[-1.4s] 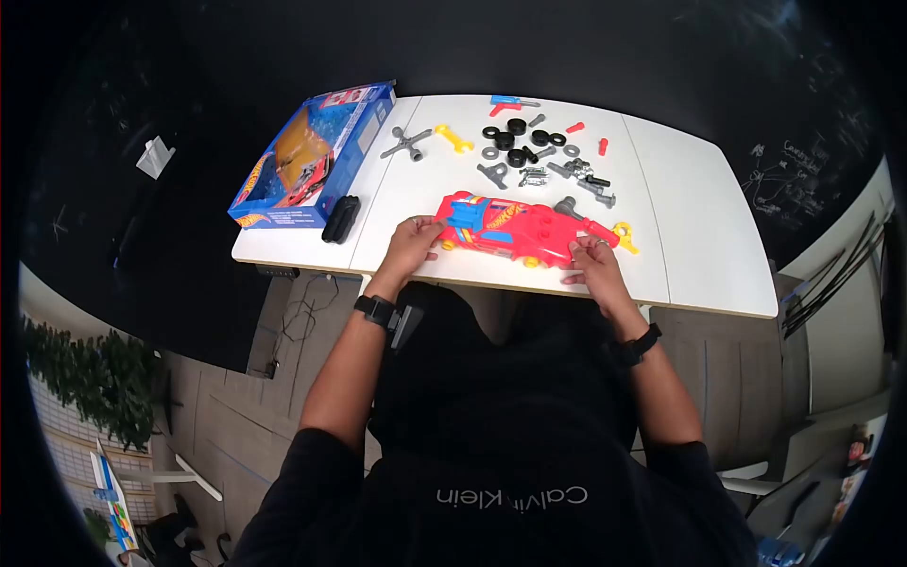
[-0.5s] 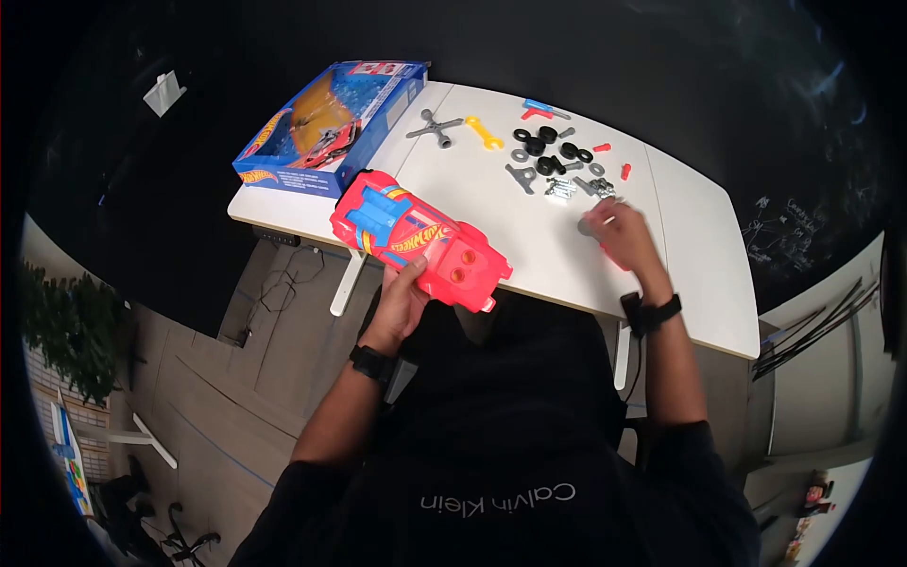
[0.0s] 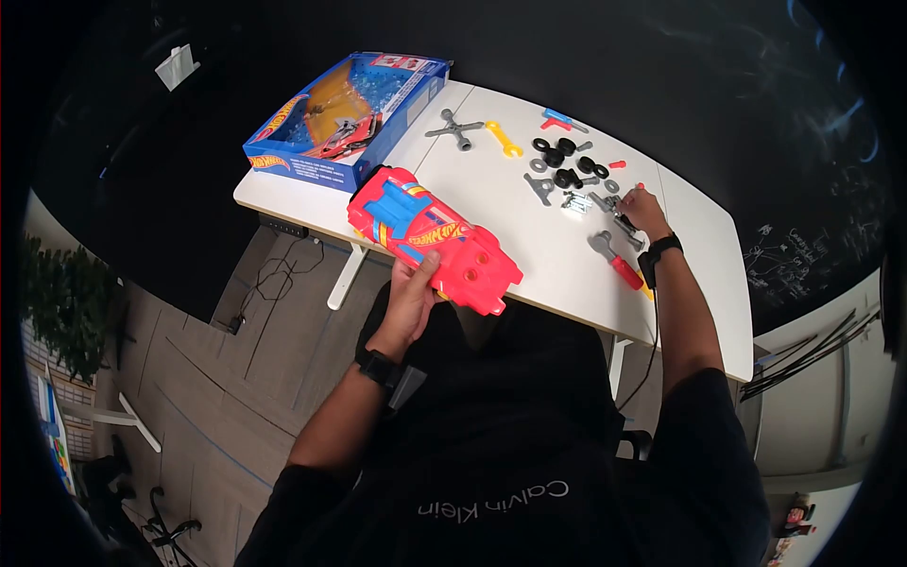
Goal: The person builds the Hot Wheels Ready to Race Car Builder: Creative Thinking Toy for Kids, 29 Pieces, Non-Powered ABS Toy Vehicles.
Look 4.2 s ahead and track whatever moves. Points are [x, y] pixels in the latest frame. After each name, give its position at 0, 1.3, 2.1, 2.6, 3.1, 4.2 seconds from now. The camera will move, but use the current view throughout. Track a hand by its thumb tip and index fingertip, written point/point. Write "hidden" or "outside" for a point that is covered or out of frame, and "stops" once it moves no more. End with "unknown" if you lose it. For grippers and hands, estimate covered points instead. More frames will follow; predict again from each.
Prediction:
chrome engine piece: [615, 203] [474, 270] stops
gray toy screw: [624, 227] [624, 227] [624, 227] [624, 227] [624, 227] [607, 219]
black toy screw: [631, 222] [631, 222] [631, 222] [626, 219] [627, 193] hidden
left hand: [431, 246]/[436, 230] [459, 266]/[444, 232] [449, 260]/[422, 233] stops
right hand: [617, 203]/[626, 202] [477, 293]/[491, 247] [650, 227]/[644, 215] [633, 222]/[625, 210] [626, 198]/[638, 191] [604, 218]/[614, 221]

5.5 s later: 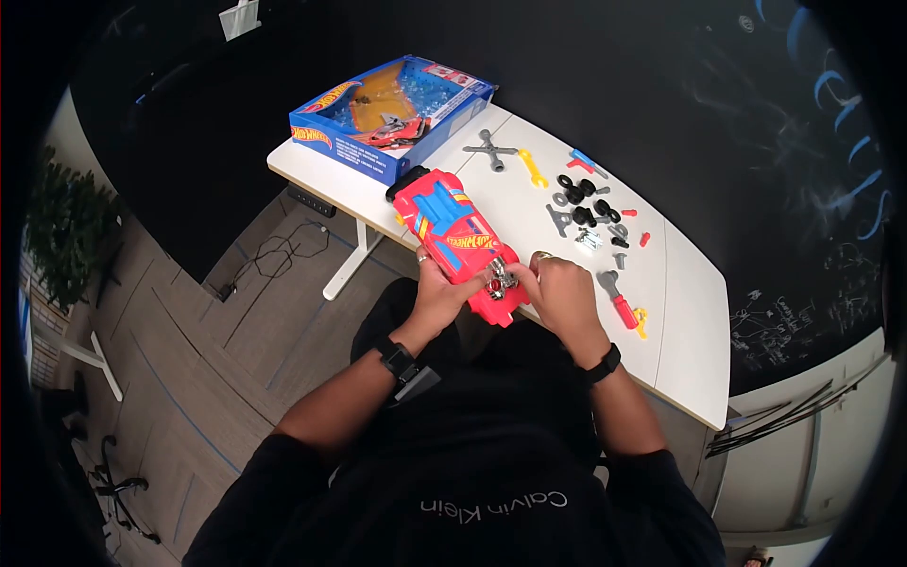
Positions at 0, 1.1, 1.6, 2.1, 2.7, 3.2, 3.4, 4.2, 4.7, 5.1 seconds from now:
gray toy screw: [615, 230] [615, 230] [615, 230] [585, 245] [531, 271] [507, 281] stops
right hand: [526, 275]/[534, 275] [529, 292]/[525, 279] [568, 253]/[566, 245] [611, 222]/[601, 214] [533, 278]/[541, 267] [524, 289]/[517, 275] [521, 284]/[513, 275] [502, 288]/[515, 281] [510, 288]/[518, 271] [516, 287]/[514, 272]

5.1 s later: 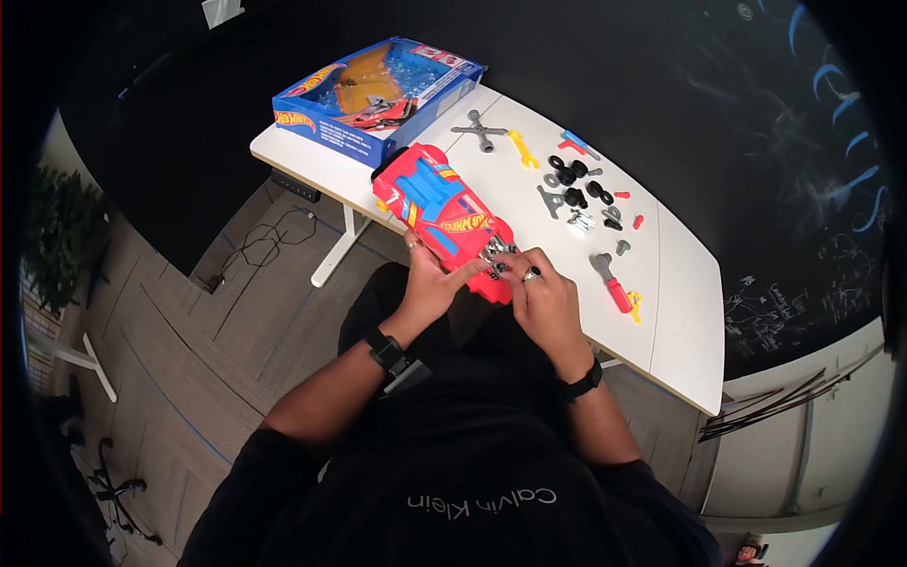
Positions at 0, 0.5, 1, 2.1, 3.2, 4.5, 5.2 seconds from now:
red and yellow toy car body: [446, 221] [447, 221] [447, 222] [441, 218] [474, 236] [457, 267] [455, 252]
chrome engine piece: [497, 254] [497, 254] [497, 255] [496, 256] [506, 289] hidden [463, 312]
gray toy screw: [500, 268] [499, 270] [499, 269] [504, 271] [504, 299] hidden hidden
left hand: [482, 255]/[443, 220] [483, 259]/[444, 221] [482, 259]/[443, 221] [486, 265]/[437, 220] [489, 277]/[464, 224] [423, 229]/[474, 232] [422, 233]/[459, 221]
right hand: [507, 271]/[504, 256] [498, 277]/[505, 259] [502, 275]/[508, 262] [503, 274]/[507, 256] [512, 295]/[515, 259] [596, 204]/[603, 196] [592, 166]/[595, 158]

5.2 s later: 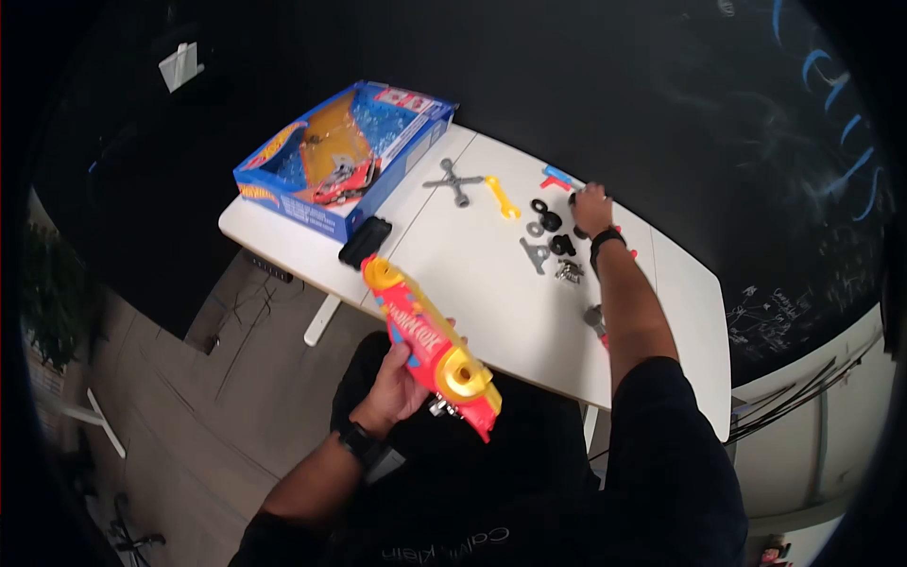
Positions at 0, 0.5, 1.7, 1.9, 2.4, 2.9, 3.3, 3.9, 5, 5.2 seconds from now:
red and yellow toy car body: [429, 344] [418, 319] [419, 322] [417, 321] [410, 311] [410, 308] [410, 311] [418, 316] [432, 321] [432, 322]
chrome engine piece: [442, 407] [454, 380] [441, 382] [436, 382] [432, 372] [437, 372] [438, 373] [447, 383] [438, 384] [437, 384]
black toy tire: [575, 200] [448, 397] [464, 389] [461, 363] [450, 348] [440, 352] [443, 367] [438, 384] [452, 389] [454, 386]
dark wheel rim ring: [597, 243] [597, 243] [597, 243] [597, 243] [597, 238] [557, 231] [459, 347] [466, 349] [467, 367] [466, 365]
left hand: [390, 333]/[432, 305] [417, 335]/[404, 295] [442, 352]/[419, 308] [440, 348]/[415, 306] [431, 335]/[411, 304] [434, 332]/[404, 297] [435, 337]/[401, 295] [452, 359]/[410, 297] [460, 370]/[421, 300] [445, 351]/[428, 307]
right hand: [578, 204]/[581, 194] [479, 388]/[483, 341] [460, 366]/[462, 337] [535, 259]/[533, 260] [596, 239]/[596, 233] [550, 242]/[556, 217] [454, 369]/[455, 331] [467, 346]/[463, 329] [472, 348]/[477, 358] [471, 348]/[476, 356]

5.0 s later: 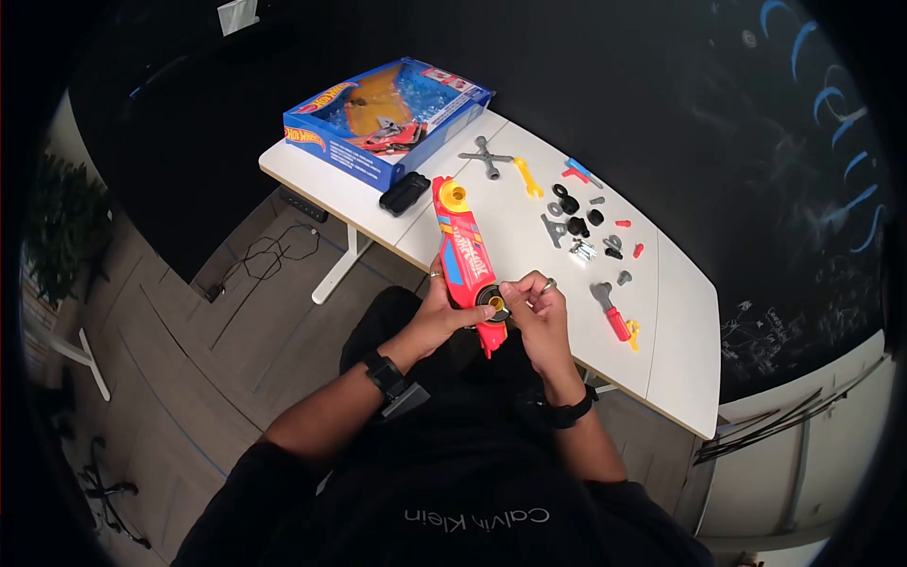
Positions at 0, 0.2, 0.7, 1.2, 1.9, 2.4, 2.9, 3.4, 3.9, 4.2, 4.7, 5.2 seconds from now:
black toy tire: [493, 303] [491, 303] [490, 297] [488, 293] [491, 281] [495, 285] [501, 289] [502, 289] [506, 296] stops
dark wheel rim ring: [496, 303] [496, 302] [495, 296] [493, 290] [493, 281] [497, 287] [503, 290] [505, 291] hidden hidden hidden hidden
black toy screw: [584, 231] [584, 231] [584, 231] [584, 231] [591, 202] [504, 292] [508, 298] [511, 298] [515, 304] stops
left hand: [489, 307]/[456, 245] [477, 288]/[462, 252] [481, 289]/[451, 244] [477, 284]/[449, 244] [477, 279]/[449, 238] [486, 289]/[442, 235] [490, 291]/[439, 236] [489, 295]/[439, 236] [497, 299]/[443, 239] [499, 306]/[458, 242] [498, 306]/[450, 247] [501, 307]/[446, 237]
right hand: [505, 283]/[508, 293] [503, 284]/[506, 293] [504, 279]/[501, 279] [604, 241]/[606, 239] [594, 211]/[600, 205] [515, 297]/[508, 284] [506, 298]/[520, 300] [522, 300]/[515, 290] [520, 301]/[523, 286] [520, 310]/[512, 294] [515, 303]/[516, 291] [522, 302]/[526, 294]

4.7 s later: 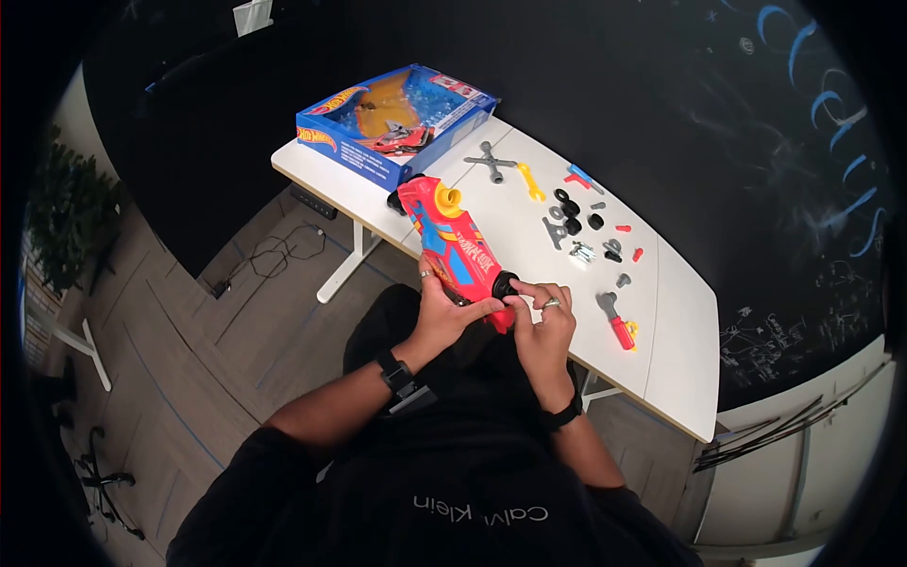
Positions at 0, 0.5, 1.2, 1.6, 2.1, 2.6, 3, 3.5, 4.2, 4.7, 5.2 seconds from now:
red and yellow toy car body: [455, 251] [461, 246] [450, 250] [471, 265] [501, 276] [481, 254] [470, 250] [459, 241] [466, 255] [470, 255] [463, 248]
black toy tire: [505, 286] [507, 291] [486, 268] [471, 288] [468, 302] [454, 306] [448, 306] [450, 292] hidden hidden hidden
dark wheel rim ring: hidden hidden [488, 267] [469, 288] hidden hidden hidden hidden hidden hidden hidden
black toy screw: [512, 289] [514, 294] [489, 267] [468, 288] hidden hidden hidden hidden hidden hidden hidden
black toy tire: [570, 208] [570, 208] [570, 208] [570, 208] [570, 208] [571, 209] [572, 209] [516, 262] [499, 285] [482, 295] [481, 291]
left hand: [498, 297]/[453, 242] [500, 298]/[450, 231] [474, 266]/[464, 250] [449, 269]/[483, 259] [458, 267]/[494, 272] [466, 263]/[480, 254] [461, 271]/[466, 252] [475, 274]/[468, 246] [487, 291]/[476, 265] [475, 300]/[467, 259] [472, 294]/[461, 256]
right hand: [514, 295]/[514, 283] [520, 294]/[524, 286] [497, 343]/[516, 287] [497, 344]/[517, 292] [517, 302]/[536, 265] [581, 201]/[584, 197] [577, 209]/[576, 204] [523, 275]/[529, 253] [503, 308]/[505, 280] [622, 233]/[624, 225] [566, 199]/[562, 190]

